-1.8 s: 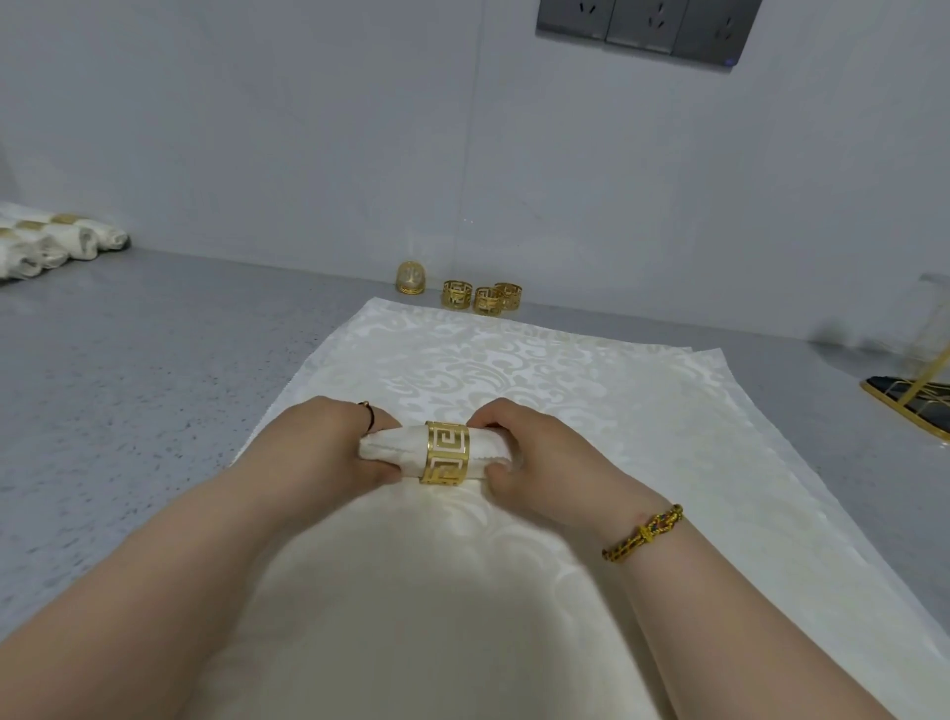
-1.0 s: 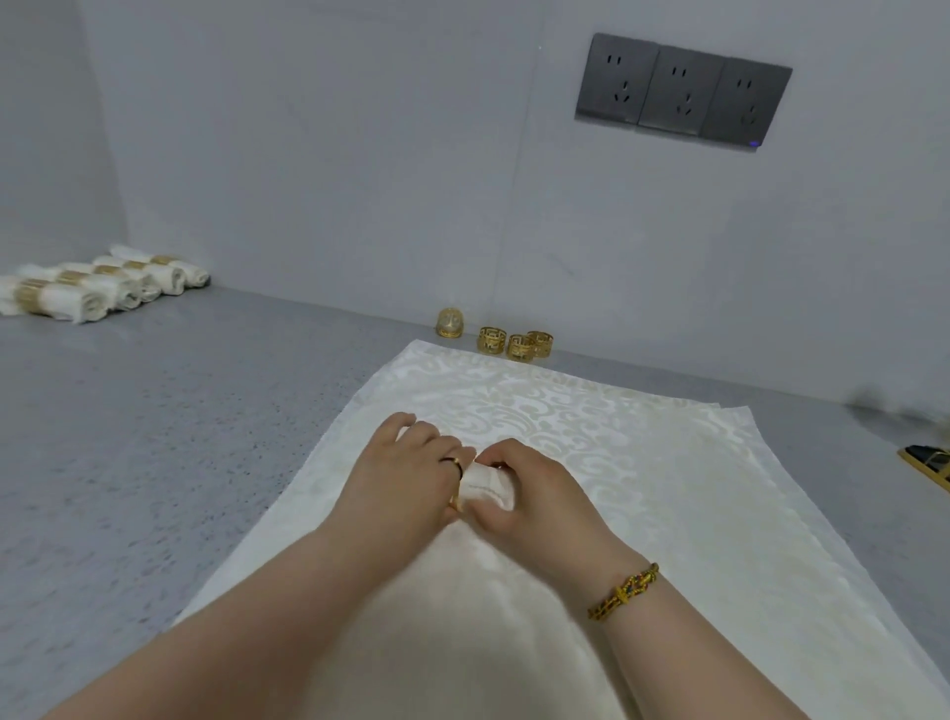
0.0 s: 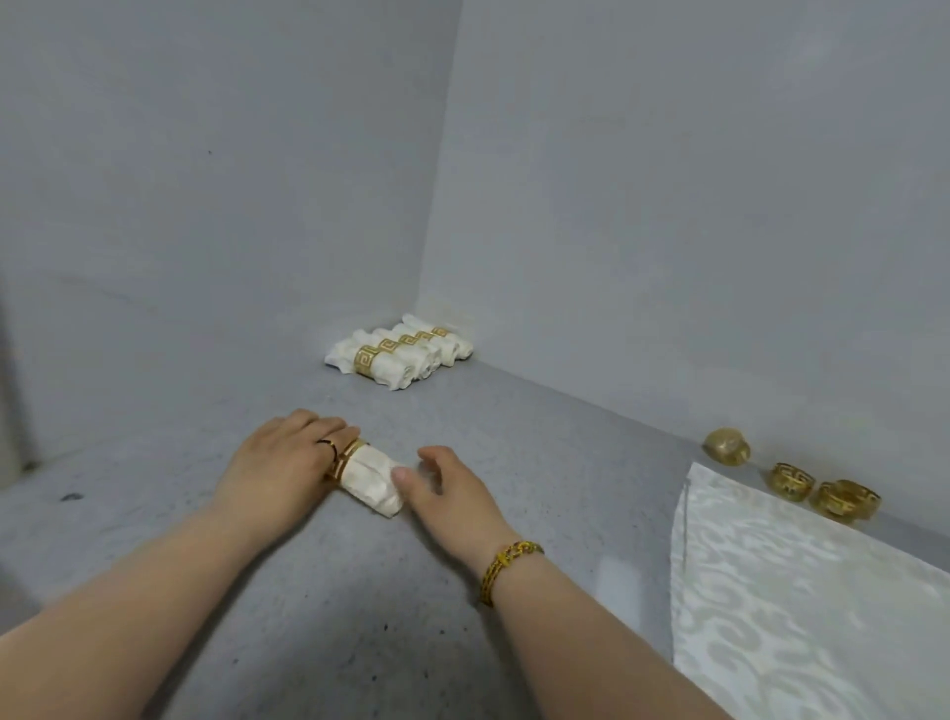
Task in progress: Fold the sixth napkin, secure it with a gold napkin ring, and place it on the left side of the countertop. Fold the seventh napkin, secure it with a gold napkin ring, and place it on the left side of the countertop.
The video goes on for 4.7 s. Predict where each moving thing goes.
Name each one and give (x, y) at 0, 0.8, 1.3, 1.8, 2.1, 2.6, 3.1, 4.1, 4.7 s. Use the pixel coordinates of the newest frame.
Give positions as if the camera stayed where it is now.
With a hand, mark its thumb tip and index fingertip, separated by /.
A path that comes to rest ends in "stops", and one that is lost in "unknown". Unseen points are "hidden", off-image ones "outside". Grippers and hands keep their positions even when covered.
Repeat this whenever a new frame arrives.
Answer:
rolled white napkin with gold ring: (350, 465) (356, 370) stops
white patterned cloth napkin: (839, 624) (839, 624) (839, 624) (839, 624) (839, 624) outside outside outside outside
left hand: (306, 528)/(333, 463) (351, 355)/(352, 344) (339, 384)/(331, 335) (475, 510)/(497, 511) outside outside outside outside outside
right hand: (394, 469)/(414, 445) (431, 461)/(443, 438) (435, 462)/(446, 437) (523, 529)/(515, 495) outside/(819, 713) outside outside unknown

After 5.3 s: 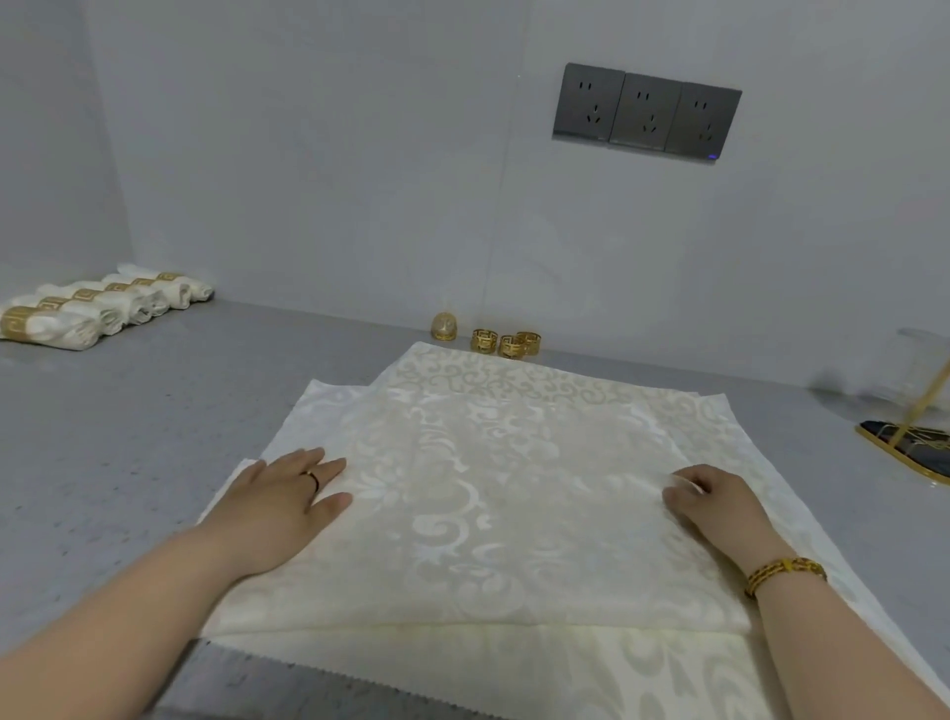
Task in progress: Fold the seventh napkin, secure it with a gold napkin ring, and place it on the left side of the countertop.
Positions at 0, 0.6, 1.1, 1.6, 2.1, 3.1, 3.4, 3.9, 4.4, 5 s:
white patterned cloth napkin: (497, 505) (481, 509) (475, 503) (482, 499) (474, 502) (466, 506) (477, 484) (488, 491) (489, 493) (503, 491)
left hand: (349, 480)/(347, 438) (449, 596)/(470, 495) (448, 594)/(463, 494) (425, 556)/(402, 471) (374, 451)/(383, 429) (415, 409)/(424, 392) (408, 533)/(436, 547) (454, 601)/(484, 506) (455, 617)/(482, 503) (459, 567)/(478, 481)
right hand: (667, 486)/(665, 479) (692, 486)/(689, 484) (494, 548)/(503, 468) (558, 512)/(564, 467) (578, 478)/(561, 478) (531, 397)/(526, 382) (601, 551)/(578, 536) (655, 648)/(642, 607) (726, 511)/(748, 491) (755, 509)/(758, 533)

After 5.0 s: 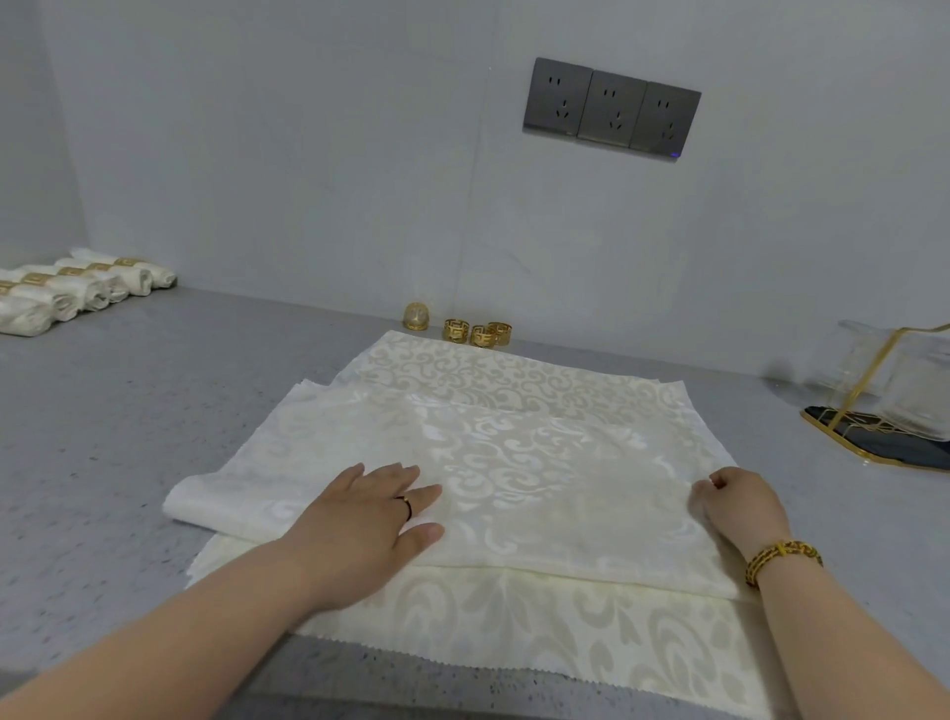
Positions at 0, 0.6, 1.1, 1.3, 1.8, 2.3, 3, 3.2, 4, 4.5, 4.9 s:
white patterned cloth napkin: (475, 480) (462, 475) (464, 471) (474, 469) (494, 495) (473, 473) (482, 474) (480, 473) (537, 473) (541, 483) (587, 478)
left hand: (424, 534)/(447, 462) (381, 474)/(371, 424) (406, 529)/(453, 461) (391, 498)/(437, 450) (339, 448)/(317, 443) (334, 418)/(332, 417) (497, 449)/(484, 422) (496, 452)/(478, 423) (553, 368)/(555, 380) (535, 437)/(520, 410) (568, 456)/(549, 416)
right hand: (706, 484)/(707, 506) (566, 476)/(582, 442) (577, 546)/(537, 498) (625, 538)/(580, 491) (672, 489)/(679, 491) (623, 437)/(614, 447) (683, 465)/(695, 498) (652, 518)/(661, 559) (656, 380)/(662, 384) (598, 402)/(608, 381) (602, 386)/(608, 360)

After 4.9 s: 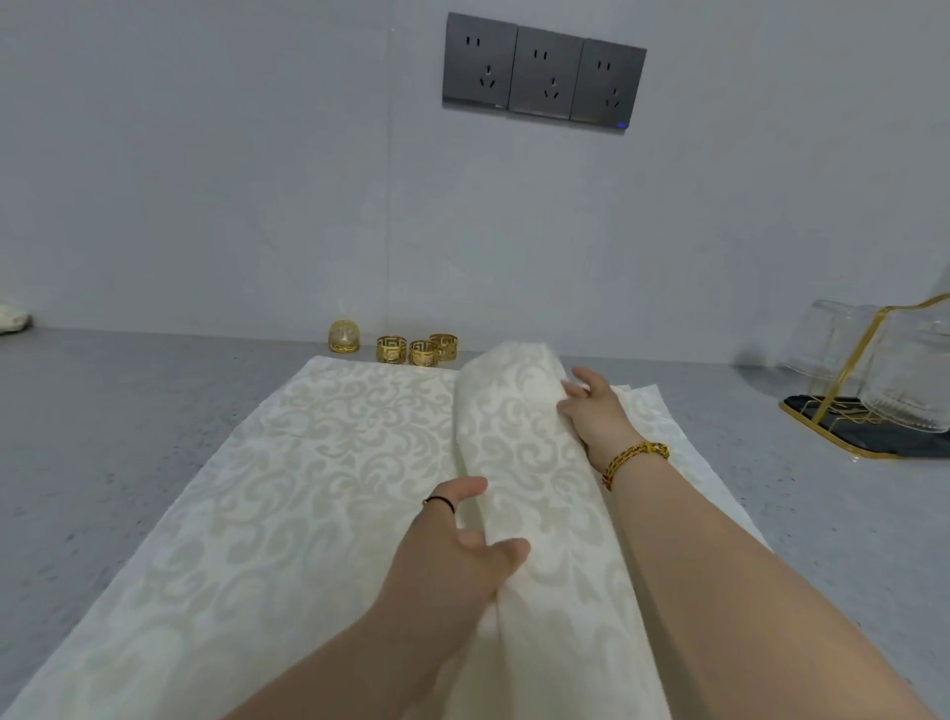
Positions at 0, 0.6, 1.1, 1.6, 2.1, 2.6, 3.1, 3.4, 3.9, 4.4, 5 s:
white patterned cloth napkin: (552, 542) (552, 621) (560, 599) (613, 686) (617, 547) (624, 140) (485, 670) (460, 645) (482, 635) (399, 562) (376, 585)
left hand: (520, 538)/(493, 480) (472, 569)/(450, 507) (489, 582)/(461, 503) (485, 690)/(483, 581) (424, 477)/(473, 482) (386, 114)/(444, 78) (295, 631)/(305, 590) outside/(505, 632) (412, 645)/outside (271, 632)/(190, 688) (264, 586)/(182, 643)
right hand: (563, 410)/(568, 375) (450, 507)/(484, 461) (581, 471)/(573, 474) outside/(773, 617) (765, 510)/(760, 533) (910, 110)/(908, 29) outside (522, 691)/(477, 594) (663, 559)/(657, 517) (520, 399)/(563, 399) (497, 415)/(488, 418)

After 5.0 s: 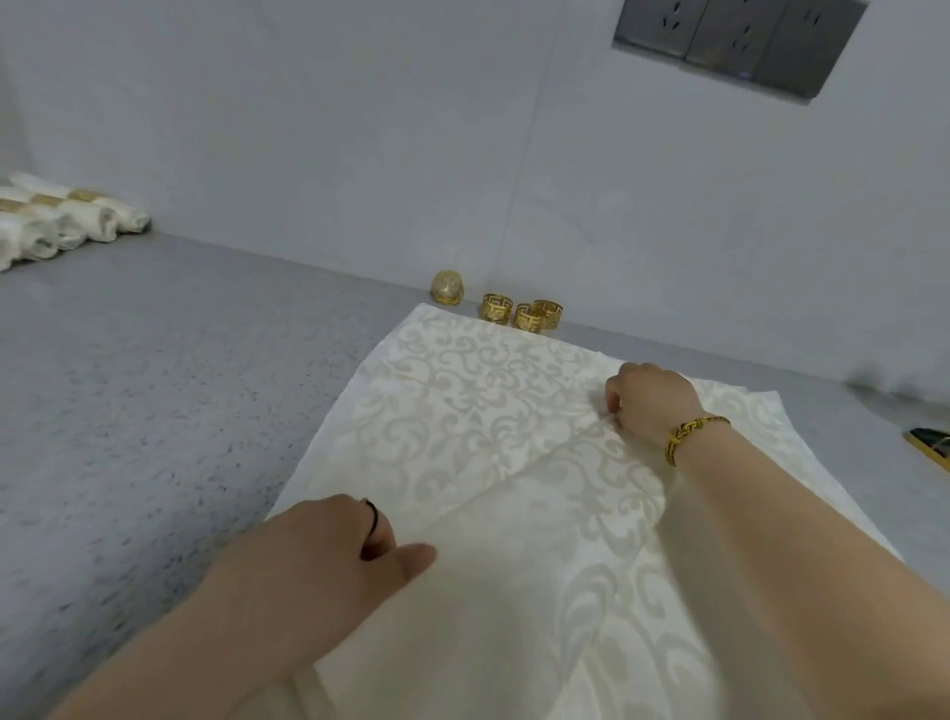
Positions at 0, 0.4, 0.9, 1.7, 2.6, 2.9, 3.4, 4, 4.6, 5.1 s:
white patterned cloth napkin: (512, 549) (513, 542) (497, 514) (551, 517) (741, 606) (754, 620) (732, 601) (724, 587) stops
left hand: (437, 535)/(369, 578) (422, 528)/(345, 581) (429, 575)/(366, 570) (486, 538)/(430, 549) outside outside outside (685, 633)/(628, 663) (672, 663)/(702, 604) (680, 662)/(696, 658)
right hand: (625, 397)/(610, 399) (622, 390)/(618, 395) (554, 360)/(546, 359) (629, 440)/(646, 412) outside outside (824, 688)/outside (780, 681)/outside (788, 691)/(806, 685) (807, 700)/(764, 675)

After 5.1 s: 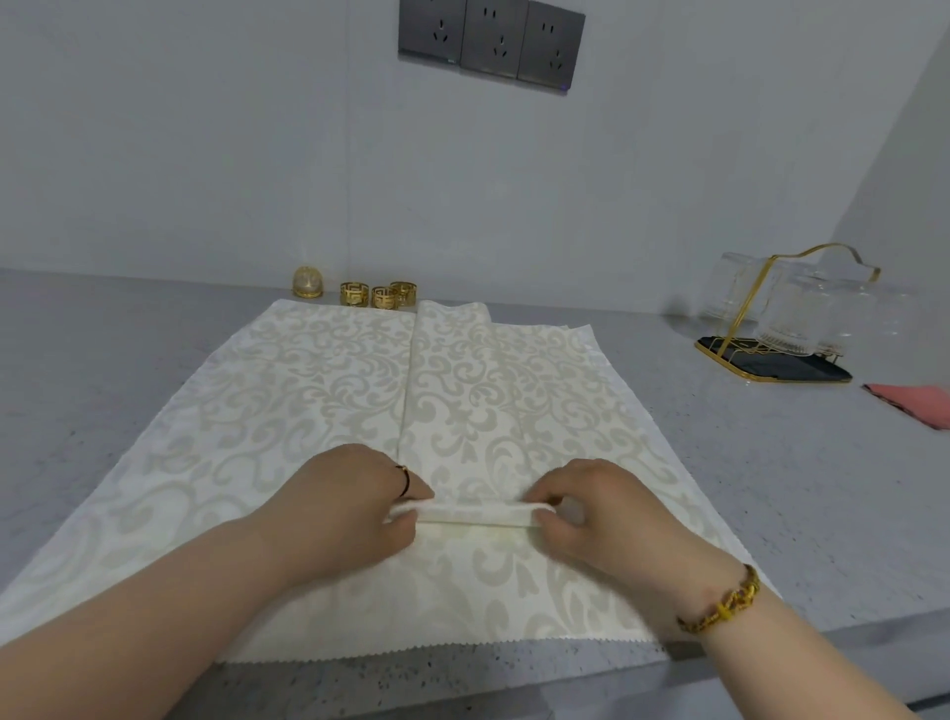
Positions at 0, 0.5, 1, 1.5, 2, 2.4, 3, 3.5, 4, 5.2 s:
white patterned cloth napkin: (463, 442) (460, 420) (460, 421) (458, 432) (455, 432) (463, 438) stops
left hand: (427, 490)/(455, 494) (422, 433)/(425, 425) (409, 482)/(461, 438) (419, 451)/(423, 436) (435, 495)/(432, 453) (417, 437)/(425, 430) (419, 483)/(454, 435) (426, 447)/(428, 434) (437, 490)/(445, 423) (418, 435)/(421, 429)
right hand: (523, 499)/(507, 497) (509, 450)/(519, 455) (511, 499)/(510, 462) (511, 459)/(509, 451) (500, 484)/(503, 467) (512, 452)/(509, 450) (505, 479)/(508, 461) (516, 454)/(515, 448) (501, 475)/(501, 458) (506, 455)/(510, 452)

